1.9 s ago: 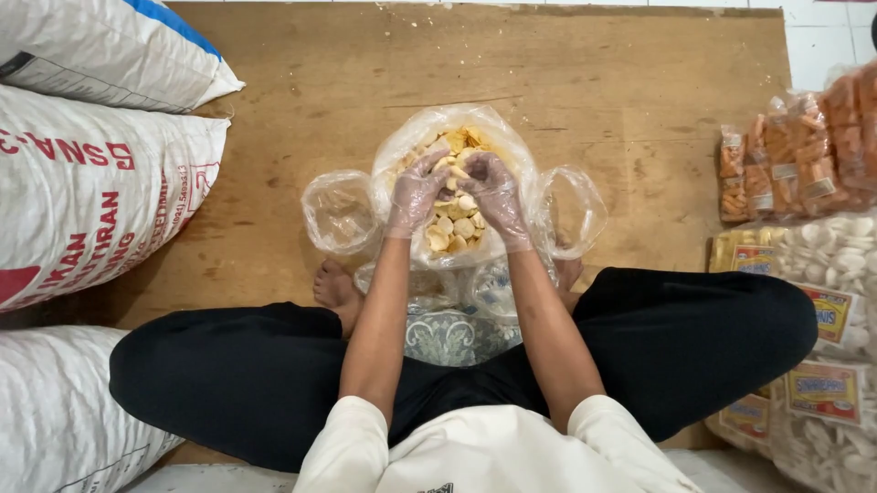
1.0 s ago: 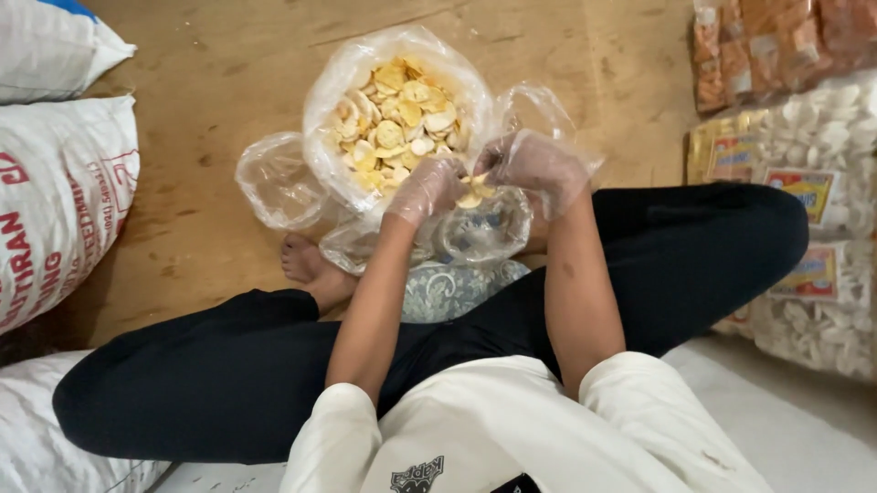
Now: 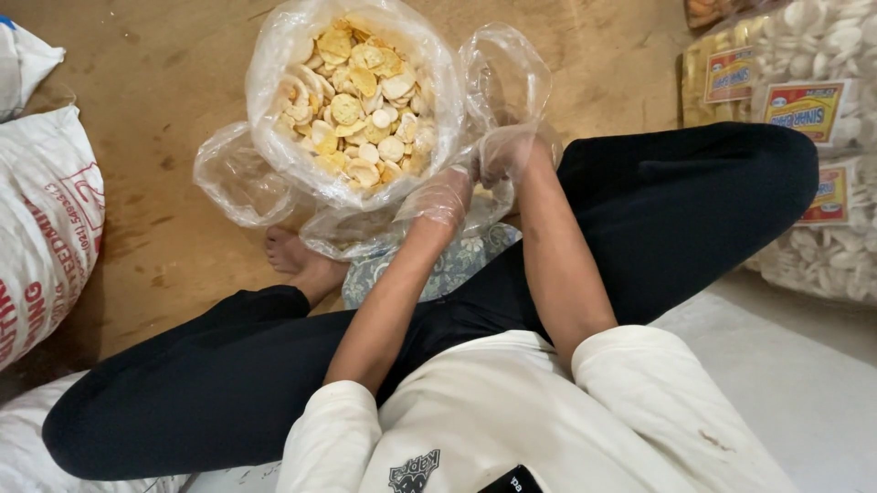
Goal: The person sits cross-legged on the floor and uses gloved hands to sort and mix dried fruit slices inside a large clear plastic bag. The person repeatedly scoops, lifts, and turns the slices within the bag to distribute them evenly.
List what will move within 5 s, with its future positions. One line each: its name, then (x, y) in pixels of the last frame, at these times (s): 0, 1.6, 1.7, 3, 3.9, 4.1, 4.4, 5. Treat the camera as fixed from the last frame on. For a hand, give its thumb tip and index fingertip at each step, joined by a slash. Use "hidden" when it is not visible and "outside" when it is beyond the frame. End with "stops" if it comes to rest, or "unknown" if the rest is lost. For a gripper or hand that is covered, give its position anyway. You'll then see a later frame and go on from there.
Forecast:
left hand: (464, 186)/(463, 195) (319, 130)/(321, 111) (351, 133)/(348, 133) (420, 146)/(409, 138) (486, 165)/(489, 173) (478, 169)/(474, 171) (441, 140)/(438, 133) (363, 139)/(364, 141)
right hand: (491, 181)/(491, 170) (378, 124)/(378, 118) (378, 124)/(379, 117) (431, 139)/(430, 127) (496, 164)/(504, 150) (496, 162)/(501, 153) (458, 141)/(463, 133) (416, 126)/(411, 121)

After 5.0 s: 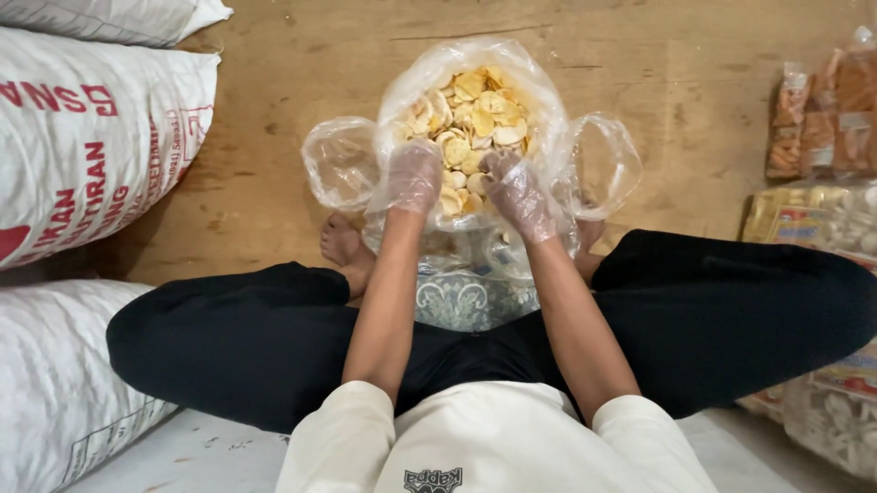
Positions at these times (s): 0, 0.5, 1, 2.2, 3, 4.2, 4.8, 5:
handful of yellow slice pieces: hidden hidden hidden hidden (454, 146) (441, 163) (426, 222) hidden
left hand: (429, 171)/(430, 174) (444, 175)/(442, 178) (452, 192)/(450, 180) (527, 240)/(513, 223) (438, 153)/(436, 138) (421, 179)/(419, 170) (412, 222)/(405, 214) (407, 218)/(401, 212)
right hand: (483, 176)/(481, 171) (480, 186)/(482, 186) (481, 192)/(481, 179) (530, 210)/(540, 208) (467, 160)/(466, 148) (452, 175)/(455, 171) (432, 229)/(432, 225) (430, 233)/(430, 229)

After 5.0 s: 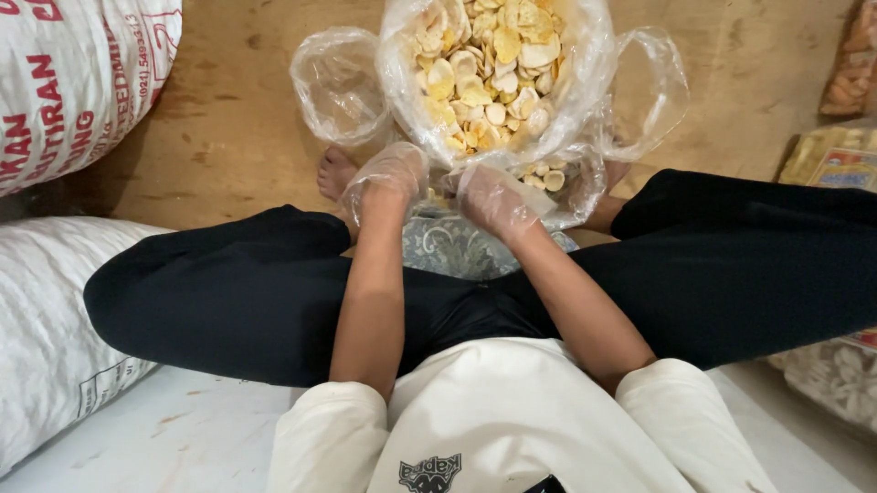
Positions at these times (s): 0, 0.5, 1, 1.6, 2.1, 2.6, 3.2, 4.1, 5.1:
handful of yellow slice pieces: hidden hidden hidden hidden hidden (460, 106) (432, 176) hidden hidden
left hand: (423, 184)/(415, 175) (428, 176)/(423, 168) (432, 139)/(434, 143) (424, 106)/(422, 104) (431, 113)/(427, 113) (448, 114)/(443, 112) (409, 170)/(400, 168) (397, 122)/(388, 133) (421, 122)/(415, 124)
right hand: (448, 201)/(448, 195) (449, 198)/(449, 196) (454, 153)/(454, 150) (467, 115)/(470, 101) (466, 116)/(472, 111) (464, 117)/(466, 114) (440, 183)/(445, 175) (453, 148)/(455, 145) (471, 121)/(471, 122)

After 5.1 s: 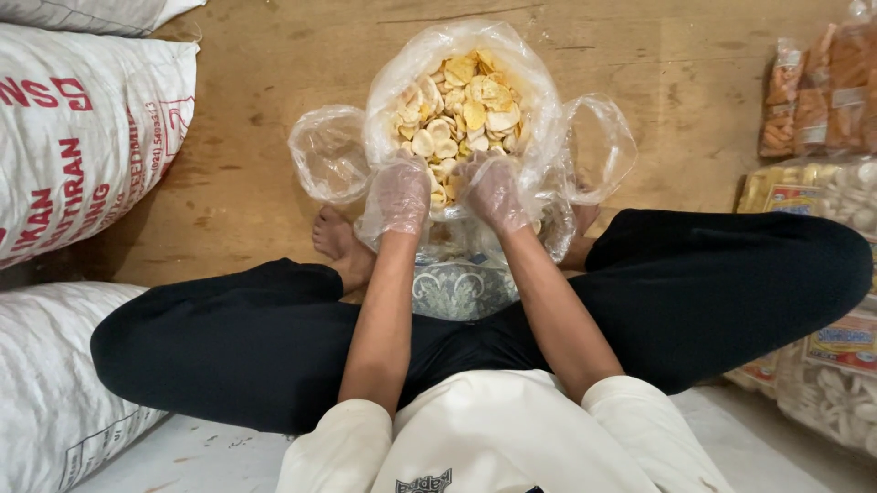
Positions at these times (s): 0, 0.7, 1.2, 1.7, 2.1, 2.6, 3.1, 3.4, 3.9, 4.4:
left hand: (414, 174)/(409, 176) (415, 183)/(413, 196) (415, 183)/(422, 191) (422, 176)/(425, 173) (411, 193)/(407, 194) (393, 197)/(390, 201) (424, 178)/(426, 175) (431, 177)/(430, 179) (430, 179)/(438, 182) (433, 187)/(436, 189)
right hand: (459, 171)/(459, 171) (458, 180)/(458, 182) (467, 188)/(465, 192) (458, 183)/(460, 179) (440, 213)/(445, 199) (432, 223)/(438, 218) (461, 177)/(464, 174) (468, 174)/(466, 177) (475, 166)/(471, 176) (465, 180)/(458, 188)

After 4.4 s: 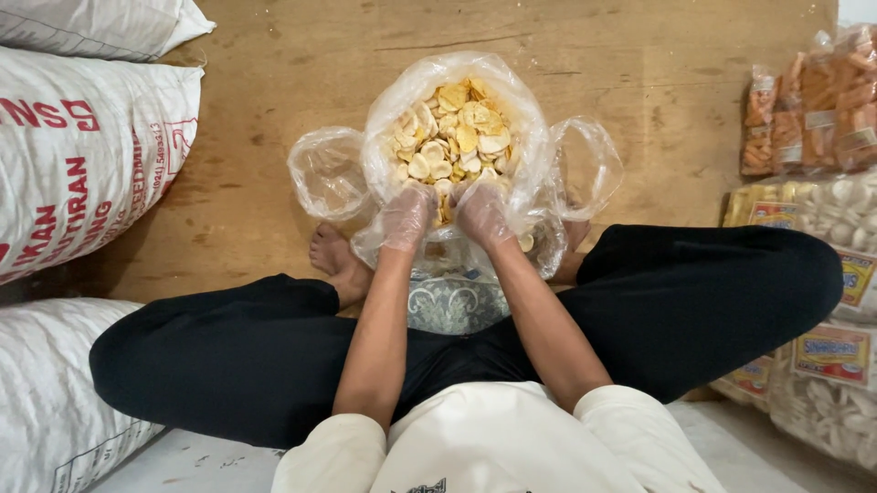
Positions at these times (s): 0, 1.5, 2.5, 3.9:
left hand: (430, 210)/(432, 211) (384, 208)/(379, 221) (418, 176)/(412, 175) (428, 200)/(429, 198)
right hand: (461, 203)/(454, 211) (429, 231)/(436, 228) (452, 185)/(453, 180) (450, 188)/(455, 195)

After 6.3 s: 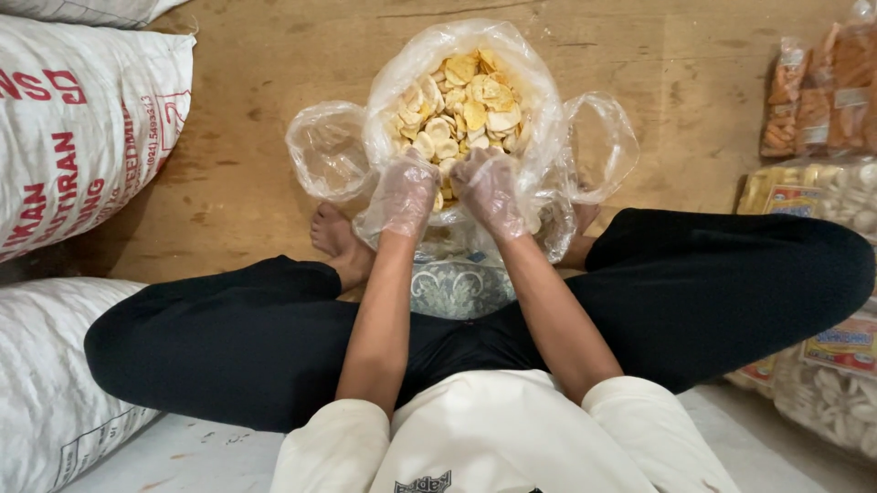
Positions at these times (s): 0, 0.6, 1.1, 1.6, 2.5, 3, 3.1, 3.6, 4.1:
left hand: (411, 169)/(405, 168) (421, 188)/(418, 177) (419, 192)/(418, 190) (415, 204)/(415, 196) (389, 212)/(389, 217) (423, 176)/(422, 182) (424, 175)/(425, 181) (399, 163)/(398, 166) (407, 176)/(400, 164)
right hand: (457, 178)/(462, 183) (444, 186)/(452, 188) (440, 190)/(451, 189) (433, 209)/(440, 203) (422, 222)/(434, 219) (433, 192)/(439, 189) (437, 184)/(445, 183) (468, 167)/(465, 163) (452, 180)/(456, 180)

